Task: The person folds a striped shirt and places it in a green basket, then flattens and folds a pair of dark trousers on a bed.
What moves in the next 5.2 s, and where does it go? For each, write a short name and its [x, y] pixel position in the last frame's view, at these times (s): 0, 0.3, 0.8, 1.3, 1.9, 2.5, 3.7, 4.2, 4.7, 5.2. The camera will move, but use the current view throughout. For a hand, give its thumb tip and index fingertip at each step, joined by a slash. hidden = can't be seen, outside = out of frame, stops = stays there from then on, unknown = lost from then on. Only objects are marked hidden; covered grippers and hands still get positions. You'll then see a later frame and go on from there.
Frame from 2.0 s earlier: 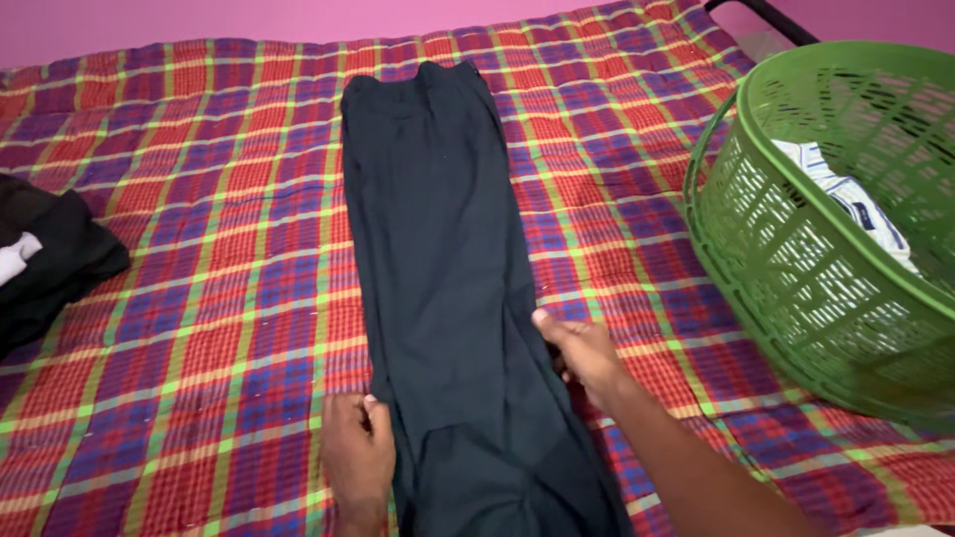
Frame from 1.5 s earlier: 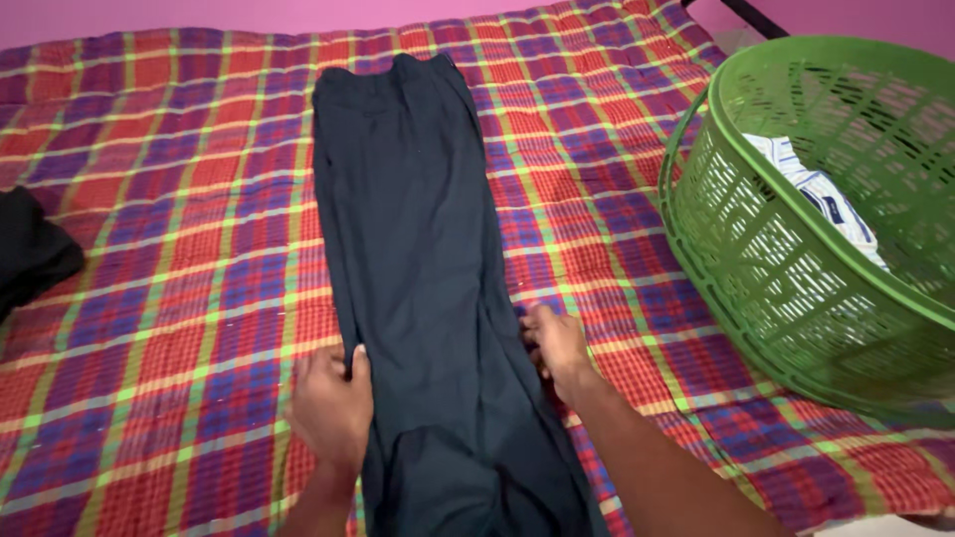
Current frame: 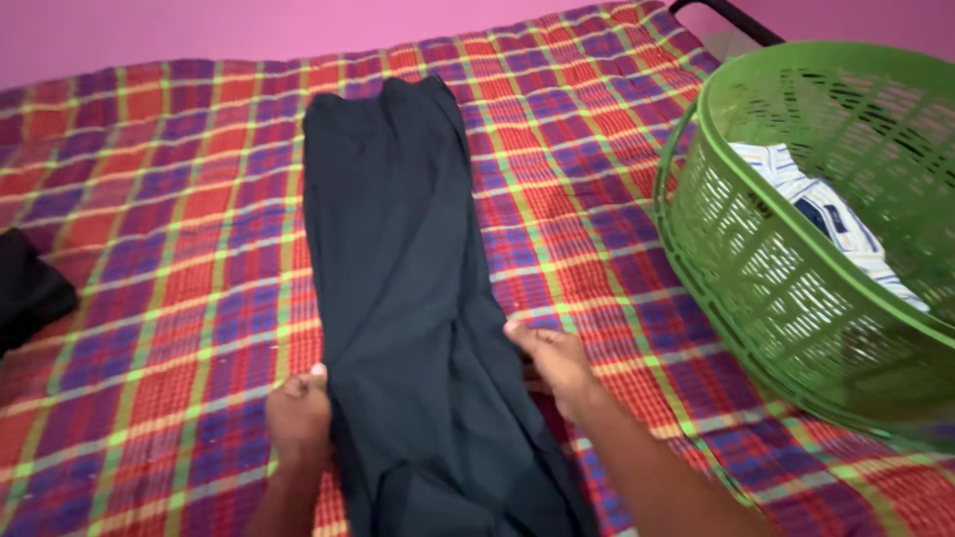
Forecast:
dark navy trousers: [407, 306] [404, 306] [400, 299] [397, 293] [402, 280] [401, 281] [405, 279] [402, 267] [389, 241] [396, 248]
left hand: [319, 367]/[323, 389] [318, 368]/[318, 400] [320, 330]/[314, 332] [310, 336]/[303, 346] [323, 325]/[307, 343] [302, 293]/[300, 304] [305, 290]/[305, 306] [330, 286]/[308, 288] [307, 256]/[298, 261] [300, 255]/[294, 267]
right hand: [509, 329]/[516, 348] [512, 286]/[505, 297] [491, 295]/[494, 304] [492, 290]/[499, 297] [481, 270]/[489, 281] [477, 272]/[491, 278] [486, 238]/[488, 243] [480, 239]/[481, 249] [482, 240]/[482, 254] [481, 220]/[488, 230]

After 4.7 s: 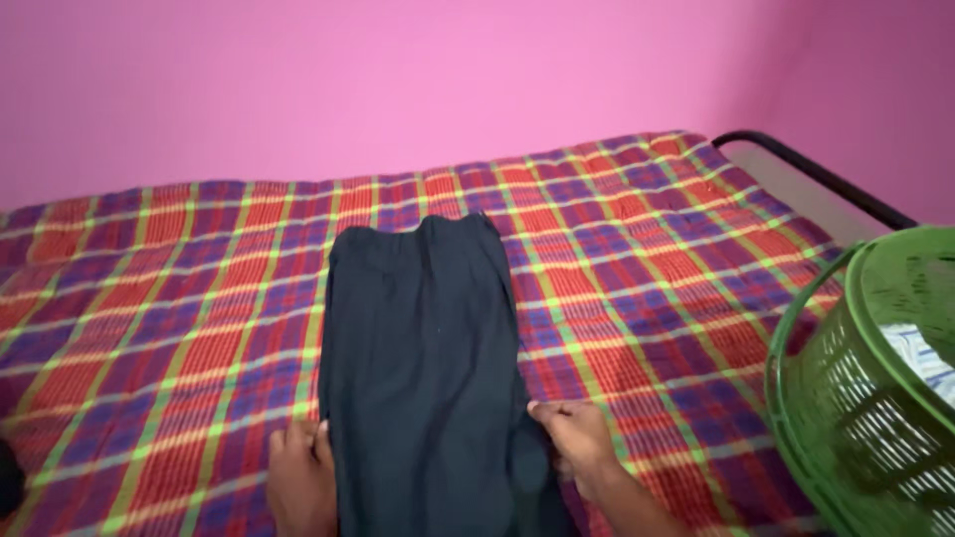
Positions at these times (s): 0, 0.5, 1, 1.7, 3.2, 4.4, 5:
dark navy trousers: [425, 406] [434, 416] [431, 426] [445, 459] outside outside outside
left hand: [328, 422]/[317, 427] [320, 425]/[311, 438] [321, 421]/[310, 435] [335, 488]/[304, 445] outside outside outside
right hand: [535, 407]/[535, 424] [534, 381]/[542, 395] [534, 377]/[541, 393] [542, 448]/[554, 419] outside outside outside

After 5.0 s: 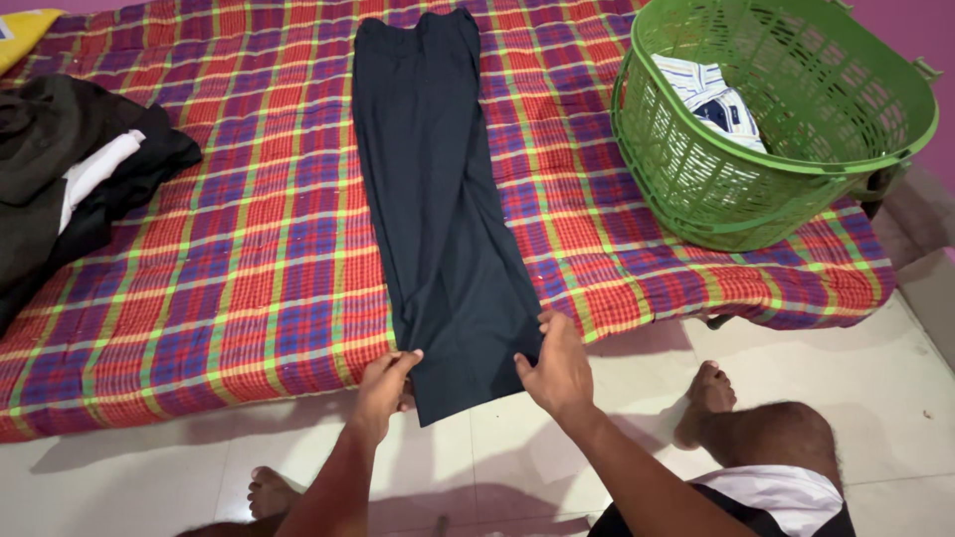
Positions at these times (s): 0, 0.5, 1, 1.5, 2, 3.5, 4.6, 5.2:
left hand: [418, 355]/[418, 363] [419, 363]/[422, 370] [419, 350]/[434, 345] [414, 318]/[424, 317] [457, 308]/[464, 316] [440, 355]/[420, 353] [385, 282]/[398, 287] [446, 295]/[454, 298]
right hand: [518, 356]/[542, 319] [514, 364]/[514, 356] [461, 368]/[474, 369] [460, 321]/[460, 336] [460, 327]/[476, 330] [479, 327]/[494, 306] [507, 281]/[507, 285] [488, 276]/[503, 288]

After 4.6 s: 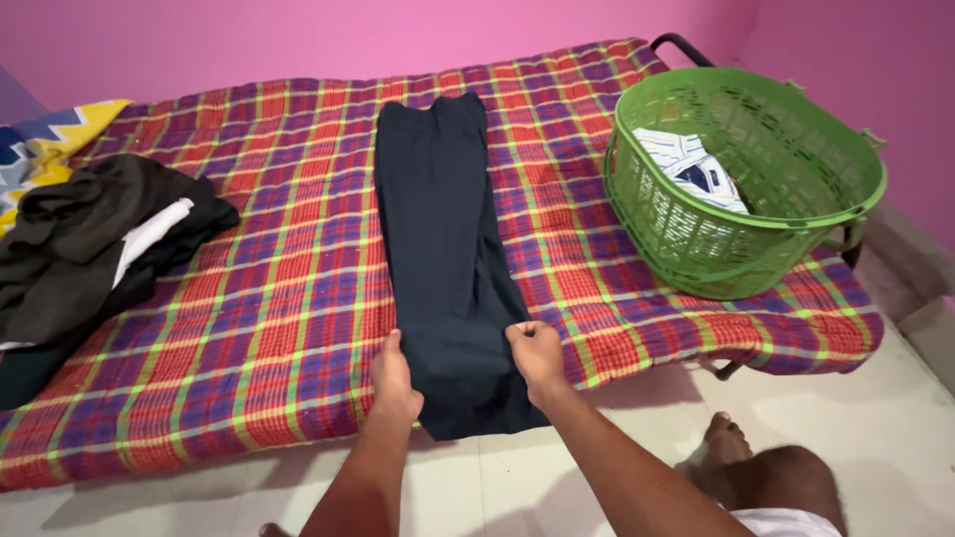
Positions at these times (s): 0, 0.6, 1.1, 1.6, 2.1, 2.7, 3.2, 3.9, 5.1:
dark navy trousers: [445, 265] [443, 267] [445, 270] [450, 271] [448, 275] [448, 263] [439, 254] [442, 253] [438, 234]
left hand: [395, 332]/[406, 337] [452, 344]/[459, 347] [384, 347]/[391, 363] [410, 367]/[404, 379] [417, 389]/[417, 402] [419, 390]/[416, 404] [397, 324]/[399, 334] [396, 287]/[399, 296] [379, 262]/[378, 276]
right hand: [508, 329]/[509, 333] [490, 325]/[504, 335] [524, 328]/[529, 338] [541, 340]/[546, 346] [542, 353]/[546, 359] [536, 360]/[550, 352] [515, 304]/[524, 297] [516, 266]/[521, 276] [503, 238]/[508, 244]

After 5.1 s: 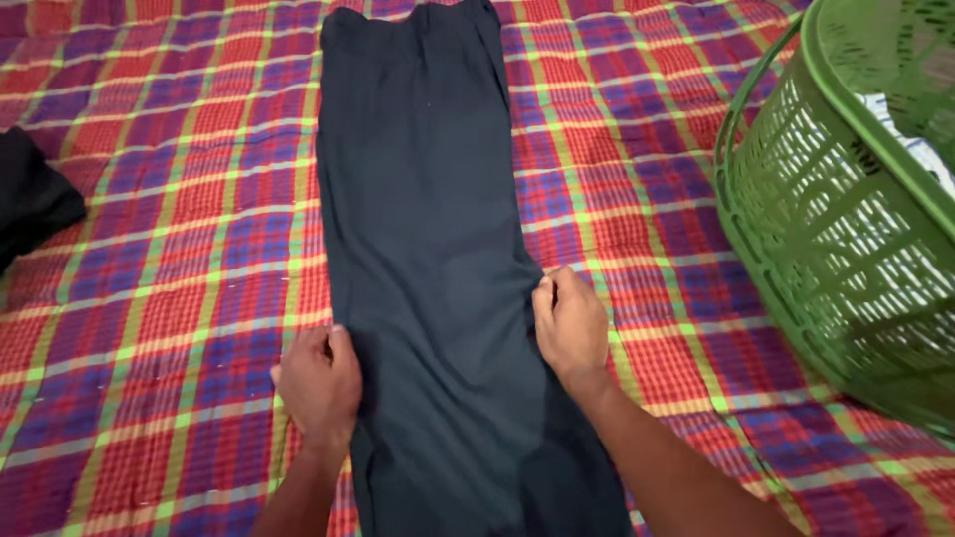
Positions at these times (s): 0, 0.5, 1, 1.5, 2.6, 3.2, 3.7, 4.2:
dark navy trousers: [433, 268] [429, 271] [437, 291] [447, 328] [456, 308] [429, 245] [424, 235] [425, 231]
left hand: [332, 320]/[333, 339] [336, 315]/[335, 337] [383, 367]/[356, 399] [407, 467]/[387, 483] [396, 379]/[372, 387] [353, 274]/[342, 283] [338, 275]/[332, 291] [329, 275]/[328, 289]
right hand: [543, 277]/[550, 284] [537, 273]/[547, 287] [519, 317]/[549, 332] [558, 391]/[583, 408] [561, 358]/[583, 351] [512, 245]/[525, 242] [541, 248]/[549, 240] [542, 245]/[554, 231]

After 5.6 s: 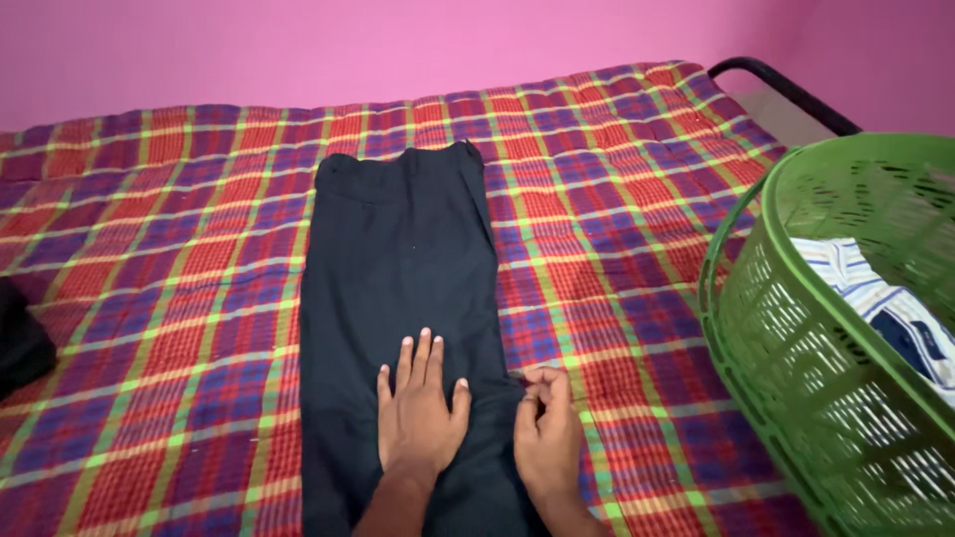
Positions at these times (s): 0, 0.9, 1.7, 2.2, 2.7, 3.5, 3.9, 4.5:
dark navy trousers: [406, 358] [402, 338] [408, 339] [414, 343] [422, 346] [417, 367] stops
left hand: [460, 389]/[436, 339] [459, 389]/[429, 349] [447, 356]/[438, 348] [443, 350]/[410, 318] [384, 343]/[374, 327] [334, 350]/[297, 339] [306, 333]/[295, 343] [323, 353]/[300, 385]
right hand: [529, 394]/[536, 377] [481, 322]/[486, 321] [497, 316]/[507, 325] [512, 309]/[537, 296] [509, 326]/[526, 304] [494, 333]/[511, 310] [496, 330]/[509, 311] [501, 329]/[517, 312]

